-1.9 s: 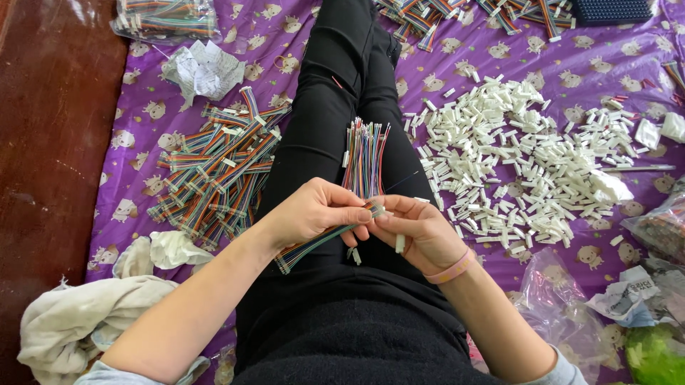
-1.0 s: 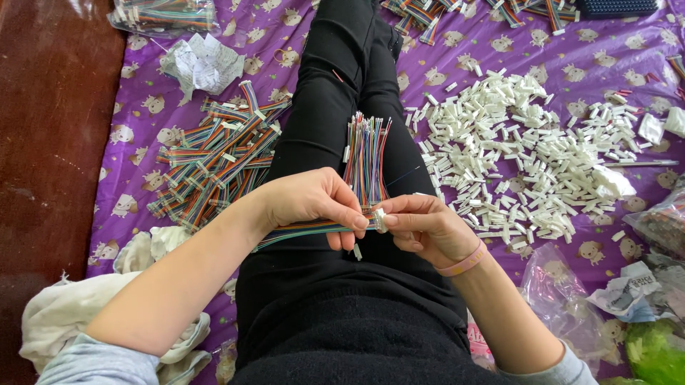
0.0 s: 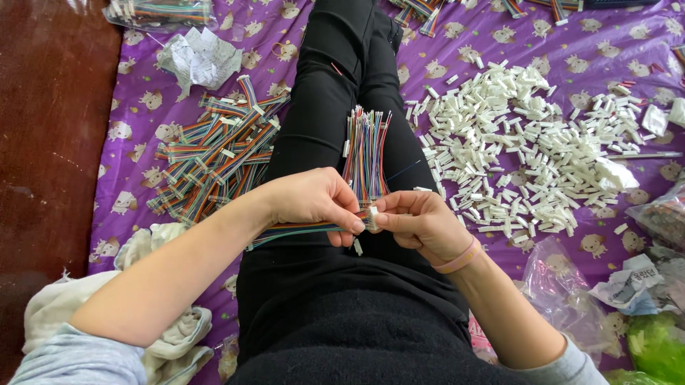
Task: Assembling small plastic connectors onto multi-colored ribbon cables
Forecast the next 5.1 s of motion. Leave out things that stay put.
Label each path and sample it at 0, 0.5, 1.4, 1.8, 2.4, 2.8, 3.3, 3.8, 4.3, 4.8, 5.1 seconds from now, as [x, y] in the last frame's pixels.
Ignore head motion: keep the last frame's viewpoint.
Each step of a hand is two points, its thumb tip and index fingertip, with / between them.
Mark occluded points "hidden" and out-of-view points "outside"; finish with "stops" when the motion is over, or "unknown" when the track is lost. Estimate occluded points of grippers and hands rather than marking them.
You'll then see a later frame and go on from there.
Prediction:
rainbow ribbon cable: [307, 228] [311, 234] [360, 201] [356, 200] [229, 181] stops
rainbow ribbon cable: hidden hidden hidden hidden hidden hidden [376, 138] [344, 148] [347, 221] [336, 224] [334, 228]
small white plastic connector: [374, 217] [373, 217] [379, 202] [377, 197] [255, 199] stops
left hand: [360, 234]/[360, 232] [364, 228]/[365, 229] [366, 212]/[362, 224] [366, 207]/[357, 214] [388, 208]/[359, 184] [362, 198]/[333, 201] [362, 212]/[373, 193] [373, 182]/[376, 180] [389, 188]/[388, 186] [379, 193]/[379, 192] [382, 196]/[380, 194]
right hand: [375, 220]/[373, 211] [371, 221]/[372, 213] [376, 204]/[377, 198] [373, 199]/[372, 194] [396, 178]/[393, 183] [366, 206]/[355, 196] [374, 217]/[369, 229] [365, 218]/[365, 224] [384, 156]/[374, 157] [395, 169]/[372, 165] [390, 163]/[373, 175]

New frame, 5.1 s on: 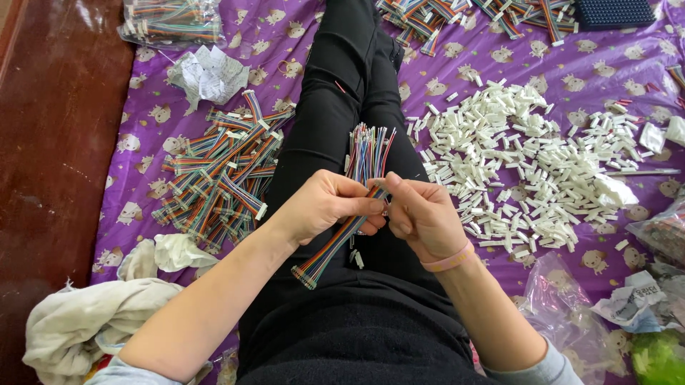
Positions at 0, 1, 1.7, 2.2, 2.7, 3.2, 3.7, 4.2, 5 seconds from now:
rainbow ribbon cable: [337, 241] [324, 230] [326, 236] [320, 239] [316, 233] [313, 229] [315, 221] [314, 227] [317, 228]
small white plastic connector: hidden [389, 206] [381, 211] [379, 219] [379, 218] [378, 217] [379, 214] [377, 219] [378, 213]
left hand: [384, 210]/[382, 208] [374, 198]/[372, 201] [377, 215]/[378, 216] [374, 231]/[374, 230] [365, 235]/[366, 236] [363, 232]/[365, 233] [364, 224]/[365, 225] [363, 231]/[365, 230] [361, 221]/[365, 233]
right hand: [392, 178]/[375, 189] [389, 211]/[372, 180] [374, 211]/[371, 199] [371, 223]/[366, 212] [386, 220]/[378, 214] [385, 218]/[377, 213] [382, 216]/[376, 208] [378, 222]/[373, 212] [378, 216]/[378, 207]

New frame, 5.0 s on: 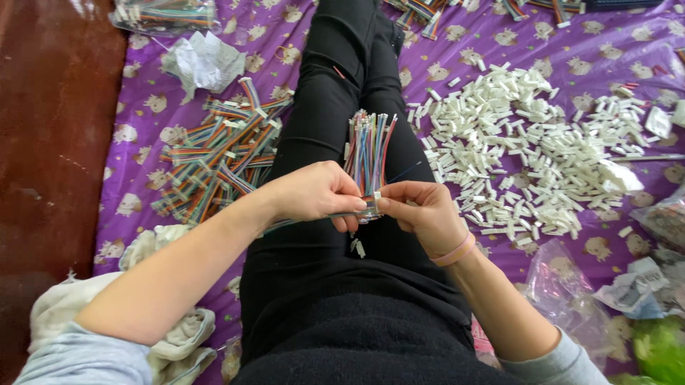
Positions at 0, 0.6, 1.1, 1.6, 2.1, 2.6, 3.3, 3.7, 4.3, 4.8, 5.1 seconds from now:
rainbow ribbon cable: [316, 216] [361, 192] [357, 196] [317, 177] [203, 169] stops
rainbow ribbon cable: hidden hidden hidden hidden [346, 162] [336, 134] [333, 155] [352, 220] [339, 222] [332, 212] [339, 209]
small white plastic connector: [378, 200] [381, 191] [376, 193] [333, 172] [199, 131] stops
left hand: [361, 210]/[365, 221] [366, 197]/[358, 206] [368, 207]/[359, 211] [332, 187]/[326, 193] [342, 184]/[330, 194] [367, 191]/[378, 186] [313, 102]/[326, 102] [389, 189]/[390, 188] [384, 195]/[385, 193] [369, 184]/[372, 183] [373, 192]/[374, 189]
right hand: [378, 204]/[378, 195] [379, 191]/[380, 186] [376, 189]/[375, 185] [372, 192]/[368, 186] [362, 183]/[352, 198] [360, 204]/[360, 215] [358, 210]/[354, 214] [381, 156]/[372, 159] [390, 168]/[374, 175] [408, 175]/[386, 164] [379, 175]/[375, 170]

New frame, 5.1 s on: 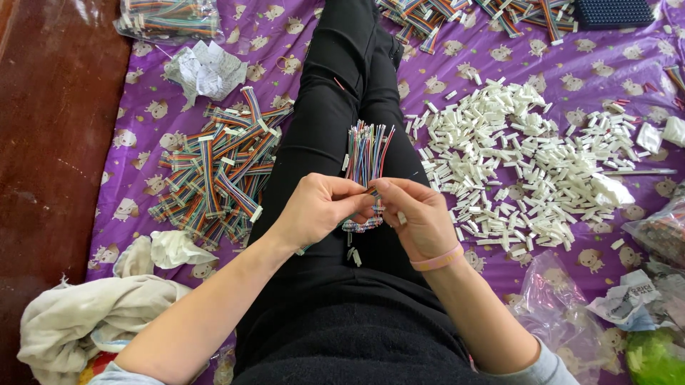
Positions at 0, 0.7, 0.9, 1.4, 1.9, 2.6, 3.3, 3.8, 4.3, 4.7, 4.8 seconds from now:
rainbow ribbon cable: [340, 217] [335, 234] [329, 228] [332, 231] [336, 223] [333, 207] [325, 198] [323, 198] stops
small white plastic connector: hidden hidden [388, 204] [379, 197] [385, 189] [390, 187] [390, 180] [388, 182] stops
left hand: [374, 201]/[376, 198] [379, 203]/[382, 204] [369, 198]/[373, 198] [372, 215]/[374, 214] [379, 200]/[381, 199] [380, 201]/[381, 200] [379, 196]/[379, 194] [375, 198]/[377, 195] stops
right hand: [380, 184]/[377, 180] [379, 183]/[369, 184] [390, 197]/[366, 171] [380, 201]/[372, 187] [389, 186]/[378, 182] [388, 198]/[380, 187] [397, 180]/[387, 171] [396, 183]/[384, 173] [395, 186]/[384, 175] stops

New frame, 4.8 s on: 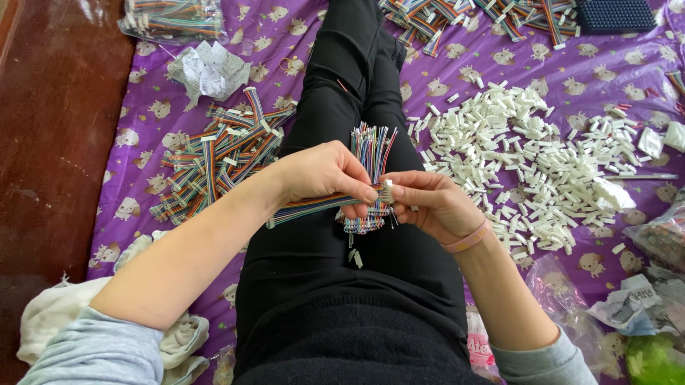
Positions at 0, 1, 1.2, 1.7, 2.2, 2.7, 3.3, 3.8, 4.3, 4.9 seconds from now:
rainbow ribbon cable: [321, 204] [318, 208] [319, 212] [323, 216] [342, 216] [365, 198] [363, 204] [290, 178] [211, 186] [211, 186]
small white plastic connector: [389, 189] [384, 200] [386, 201] [383, 204] [382, 202] [386, 198] [378, 202] [307, 172] [209, 145] [209, 145]
left hand: [374, 203]/[374, 202] [367, 208]/[369, 208] [370, 210]/[371, 211] [370, 213]/[372, 215] [368, 211]/[370, 223] [371, 201]/[362, 207] [359, 205]/[348, 211] [295, 180]/[290, 184] [347, 190]/[333, 199] [367, 207]/[384, 207]
right hand: [394, 192]/[385, 181] [386, 201]/[383, 192] [391, 200]/[384, 192] [382, 206]/[381, 196] [380, 206]/[381, 195] [383, 196]/[381, 189] [378, 202]/[376, 195] [395, 182]/[390, 177] [374, 193]/[368, 199] [366, 214]/[362, 221]

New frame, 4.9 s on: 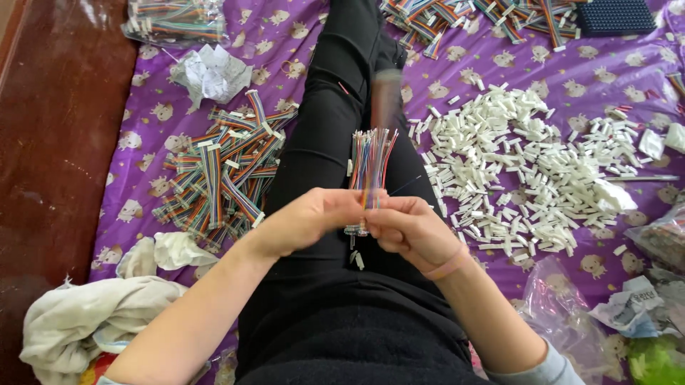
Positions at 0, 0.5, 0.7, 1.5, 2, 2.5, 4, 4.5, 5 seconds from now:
rainbow ribbon cable: [379, 144] [351, 151] [353, 148] [357, 225] [347, 231] [341, 229] [335, 234] [338, 226] [344, 217]
left hand: [371, 207]/[388, 208] [379, 198]/[380, 195] [378, 189]/[382, 189] [395, 196]/[393, 193] [392, 202]/[390, 200] [389, 198]/[390, 197] [384, 203]/[384, 202] [380, 193]/[380, 196] [374, 192]/[375, 193]
right hand: [369, 214]/[365, 221] [364, 217]/[365, 222] [367, 214]/[367, 220] [397, 165]/[388, 175] [394, 169]/[388, 193] [395, 172]/[388, 195] [383, 171]/[382, 210] [392, 182]/[375, 187] [390, 182]/[373, 185]

